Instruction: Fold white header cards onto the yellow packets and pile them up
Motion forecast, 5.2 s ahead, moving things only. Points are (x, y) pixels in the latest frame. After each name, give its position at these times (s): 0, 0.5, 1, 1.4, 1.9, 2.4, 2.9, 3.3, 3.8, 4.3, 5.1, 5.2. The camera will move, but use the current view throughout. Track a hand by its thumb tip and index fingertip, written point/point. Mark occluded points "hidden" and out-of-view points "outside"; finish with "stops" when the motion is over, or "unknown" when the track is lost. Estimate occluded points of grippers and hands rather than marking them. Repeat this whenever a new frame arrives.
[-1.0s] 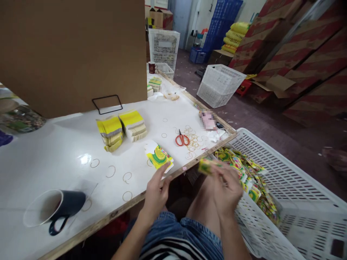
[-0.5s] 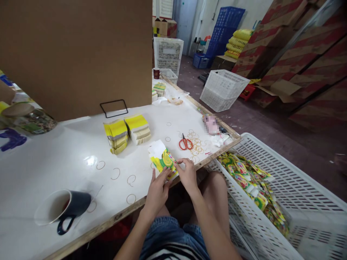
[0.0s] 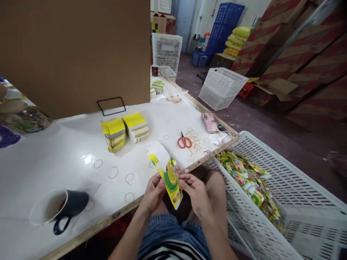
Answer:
yellow and green printed card: (171, 181) (175, 178) (180, 187) (182, 194) (182, 190) (183, 197) hidden hidden hidden hidden hidden hidden
yellow and green printed card: hidden hidden (162, 157) (162, 157) (162, 157) (162, 157) (163, 158) (168, 162) (170, 180) (177, 185) (180, 189) (179, 191)
left hand: (166, 180)/(175, 172) (172, 175)/(173, 171) (177, 187)/(174, 172) (180, 193)/(177, 173) (180, 189)/(179, 174) (183, 188)/(185, 182) (166, 177)/(168, 166) (161, 173)/(157, 162) (171, 183)/(177, 175) (176, 186)/(170, 167) (178, 190)/(179, 175) (178, 190)/(179, 175)
right hand: (179, 181)/(178, 179) (181, 180)/(180, 182) (185, 178)/(181, 171) (189, 176)/(186, 165) (184, 182)/(183, 172) (185, 184)/(184, 182) (182, 159)/(181, 156) (178, 164)/(178, 162) (177, 183)/(176, 178) (182, 183)/(184, 167) (183, 185)/(181, 173) (183, 184)/(181, 174)

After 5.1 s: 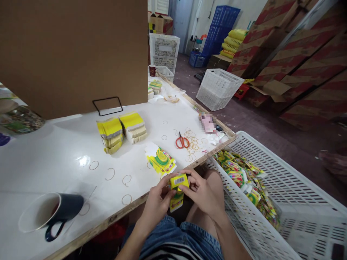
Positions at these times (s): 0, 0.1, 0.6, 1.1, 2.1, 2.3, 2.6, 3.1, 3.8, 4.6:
yellow and green printed card: (178, 190) (177, 192) (186, 184) hidden hidden hidden hidden hidden hidden hidden
yellow and green printed card: (161, 159) (161, 159) (161, 159) (160, 159) (169, 175) (170, 173) (172, 175) (182, 190) (184, 191) (187, 192)
left hand: (176, 191)/(177, 176) (177, 191)/(178, 176) (177, 187)/(177, 173) (163, 181)/(167, 172) (169, 183)/(168, 175) (168, 176)/(163, 167) (172, 180)/(160, 162) (176, 191)/(168, 166) (179, 190)/(174, 177) (181, 192)/(180, 179)
right hand: (181, 186)/(179, 173) (181, 185)/(179, 174) (197, 177)/(194, 177) (169, 160)/(170, 158) (174, 180)/(174, 177) (174, 177)/(175, 181) (174, 182)/(178, 164) (184, 176)/(182, 171) (194, 180)/(184, 178) (186, 181)/(183, 176)

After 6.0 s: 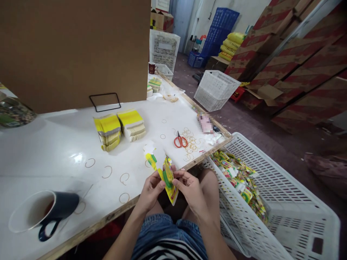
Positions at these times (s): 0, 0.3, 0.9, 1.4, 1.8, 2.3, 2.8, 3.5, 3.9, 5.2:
yellow and green printed card: (169, 179) (170, 173) (177, 191) (175, 189) (177, 194) (178, 185) hidden hidden hidden hidden
yellow and green printed card: hidden hidden (158, 157) (158, 157) (158, 157) (158, 157) (159, 158) (168, 180) (170, 173) (177, 191)
left hand: (166, 182)/(171, 172) (168, 176)/(162, 165) (176, 194)/(168, 171) (174, 188)/(173, 173) (176, 192)/(174, 177) (175, 186)/(177, 178) (164, 180)/(168, 171) (164, 182)/(171, 169) (168, 176)/(161, 165) (177, 190)/(176, 172)
right hand: (172, 180)/(171, 174) (173, 179)/(176, 181) (180, 177)/(179, 180) (177, 184)/(176, 173) (180, 181)/(179, 179) (187, 182)/(187, 183) (169, 161)/(170, 157) (173, 179)/(173, 175) (175, 180)/(176, 183) (180, 182)/(177, 170)

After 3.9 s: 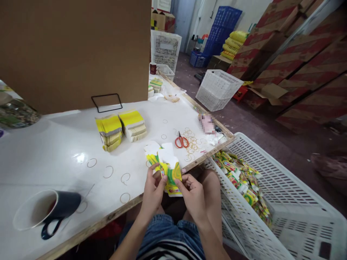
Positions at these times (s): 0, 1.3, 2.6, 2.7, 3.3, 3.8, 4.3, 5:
yellow and green printed card: (170, 173) (177, 192) hidden hidden hidden hidden hidden hidden
yellow and green printed card: hidden (161, 158) (159, 158) (159, 157) (163, 179) (166, 174) (173, 191) (174, 191)
left hand: (168, 176)/(161, 165) (177, 191)/(176, 172) (163, 178)/(167, 171) (164, 179)/(167, 171) (158, 181)/(167, 174) (166, 177)/(154, 165) (173, 192)/(166, 170) (174, 189)/(172, 172)
right hand: (175, 180)/(176, 184) (180, 182)/(177, 170) (169, 162)/(168, 158) (169, 162)/(169, 159) (169, 180)/(170, 175) (171, 180)/(173, 178) (177, 177)/(176, 180) (177, 182)/(175, 173)

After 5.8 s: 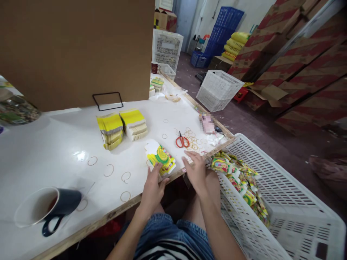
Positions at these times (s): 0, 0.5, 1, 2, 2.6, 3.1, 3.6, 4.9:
yellow and green printed card: (160, 157) (163, 161) (170, 180) (178, 192) (177, 190) (179, 190) (179, 184) hidden
yellow and green printed card: hidden hidden hidden (160, 156) (160, 156) (160, 156) (160, 156) (163, 168)
left hand: (167, 177)/(165, 164) (157, 169)/(155, 160) (167, 183)/(174, 173) (175, 192)/(167, 168) (174, 188)/(173, 170) (175, 191)/(177, 177) (174, 190)/(178, 184) (157, 174)/(158, 167)
right hand: (185, 157)/(185, 152) (173, 168)/(175, 162) (175, 180)/(174, 173) (181, 174)/(178, 172) (179, 180)/(178, 171) (183, 178)/(180, 179) (183, 184)/(185, 184) (173, 171)/(175, 168)

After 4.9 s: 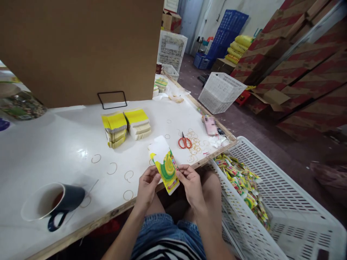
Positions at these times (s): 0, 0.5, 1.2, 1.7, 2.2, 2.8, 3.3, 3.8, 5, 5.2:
yellow and green printed card: (166, 168) (171, 181) (177, 187) (181, 197) (179, 194) hidden hidden hidden hidden hidden
yellow and green printed card: hidden hidden (165, 157) (165, 157) (165, 157) (165, 157) (164, 157) (172, 185) (182, 196) (181, 196)
left hand: (161, 174)/(161, 167) (170, 185)/(174, 174) (175, 190)/(172, 176) (178, 193)/(176, 177) (178, 190)/(177, 175) (169, 176)/(169, 165) (164, 175)/(166, 168) (166, 189)/(175, 177) (177, 193)/(171, 171) (177, 191)/(174, 175)
right hand: (176, 171)/(178, 168) (176, 184)/(176, 177) (182, 182)/(180, 173) (188, 179)/(180, 175) (180, 185)/(180, 174) (213, 164)/(215, 157) (175, 162)/(175, 160) (176, 182)/(177, 180) (184, 179)/(182, 183) (185, 178)/(182, 171)

